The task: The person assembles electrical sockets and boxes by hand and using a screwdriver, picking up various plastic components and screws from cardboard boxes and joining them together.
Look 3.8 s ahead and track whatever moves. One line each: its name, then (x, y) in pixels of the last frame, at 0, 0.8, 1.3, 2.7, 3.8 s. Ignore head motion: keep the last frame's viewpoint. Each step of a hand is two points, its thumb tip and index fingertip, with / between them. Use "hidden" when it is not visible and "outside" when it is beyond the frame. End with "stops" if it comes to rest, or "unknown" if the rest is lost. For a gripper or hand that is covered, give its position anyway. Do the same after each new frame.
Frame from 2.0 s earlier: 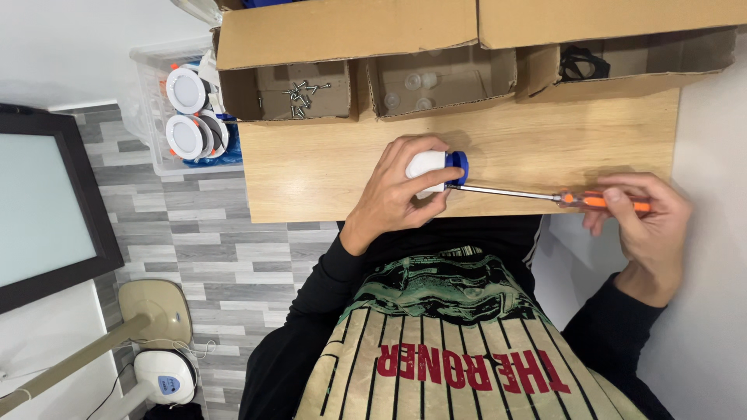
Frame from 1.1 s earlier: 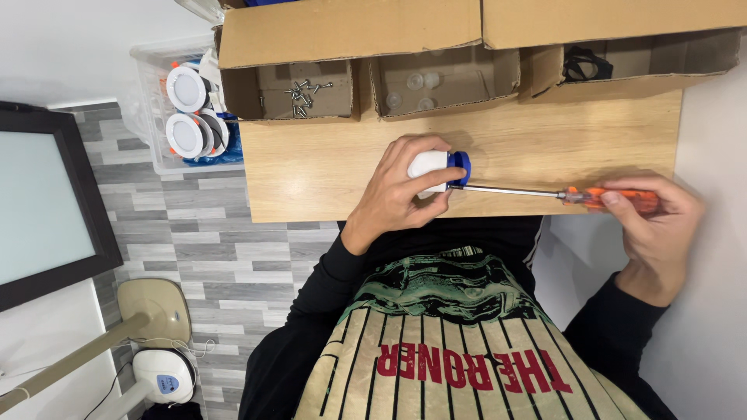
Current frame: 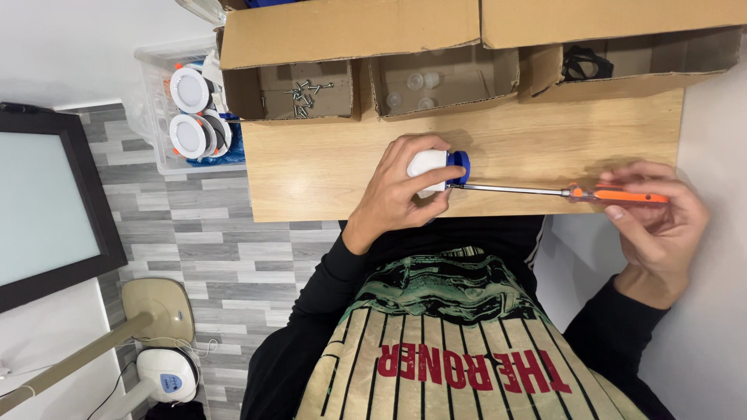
orange-handled screwdriver: (567, 192) (563, 193) (566, 191) (579, 200) (589, 178)
left hand: (446, 185)/(461, 171) (446, 186)/(464, 171) (445, 188)/(464, 172) (459, 180)/(458, 173) (419, 169)/(404, 153)
right hand: (609, 205)/(624, 188) (617, 189)/(608, 169) (602, 202)/(624, 187) (630, 206)/(632, 196) (638, 200)/(653, 187)

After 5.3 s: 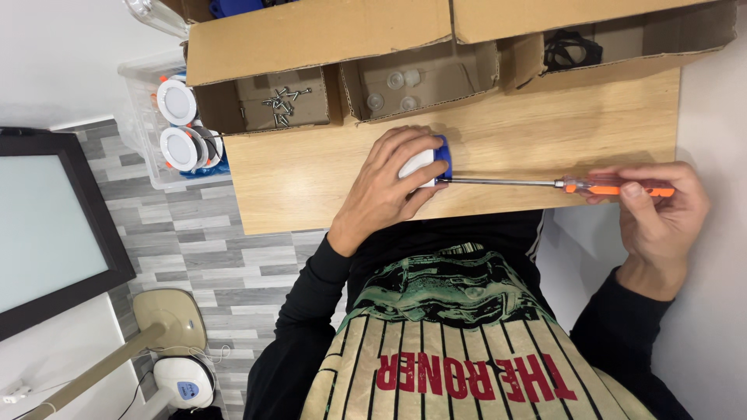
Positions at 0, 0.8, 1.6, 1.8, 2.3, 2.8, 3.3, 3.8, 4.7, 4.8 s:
orange-handled screwdriver: (563, 183) (557, 186) (560, 185) (564, 181) (564, 189) (560, 186) (565, 179) (563, 180) (574, 194) (571, 193)
white socket box with blue cap: (425, 162) (428, 163) (429, 169) (428, 172) (429, 185) (424, 191) (426, 188) (423, 188) (427, 194) (427, 198)
small metal screw: (440, 181) (442, 180) (444, 185) (444, 189) (444, 198) stops
left hand: (448, 183)/(444, 166) (448, 183)/(448, 165) (449, 189)/(450, 170) (450, 195)/(451, 176) (449, 208)/(451, 184) (442, 213)/(449, 189) (436, 205)/(447, 184) (436, 200)/(443, 189) (436, 205)/(443, 196) (435, 206)/(442, 197)
right hand: (625, 183)/(628, 176) (611, 186)/(600, 173) (612, 179)/(602, 170) (604, 192)/(609, 179) (610, 185)/(602, 179) (624, 181)/(600, 177) (606, 190)/(624, 175) (616, 177)/(624, 170) (615, 211)/(640, 192) (643, 189)/(632, 182)

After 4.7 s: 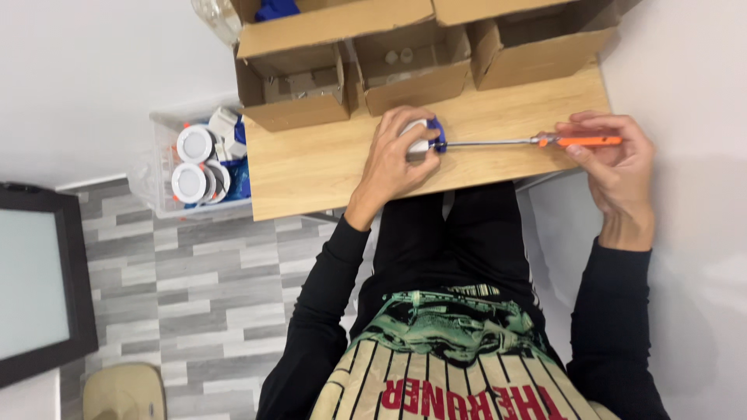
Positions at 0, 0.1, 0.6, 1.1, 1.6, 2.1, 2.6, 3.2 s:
orange-handled screwdriver: (536, 141) (534, 144) (534, 135) (532, 139) (536, 134) (541, 105) (518, 107) (498, 114)
white socket box with blue cap: (423, 136) (423, 139) (426, 135) (420, 142) (412, 126) (411, 120) (411, 112) (416, 120)
small metal screw: (434, 145) (434, 146) (437, 142) (433, 147) (431, 143) (433, 139) (435, 136) (320, 59)
left hand: (430, 151)/(435, 141) (430, 152)/(435, 141) (434, 150)/(437, 141) (430, 152)/(432, 148) (428, 142)/(427, 143) (427, 136)/(427, 141) (431, 134)/(428, 130) (317, 61)/(306, 68)
right hand: (569, 146)/(582, 128) (583, 125)/(576, 127) (566, 141)/(581, 122) (564, 122)/(571, 127) (573, 122)/(584, 120) (587, 89)/(596, 95) (552, 93)/(561, 99) (516, 122)/(528, 102)

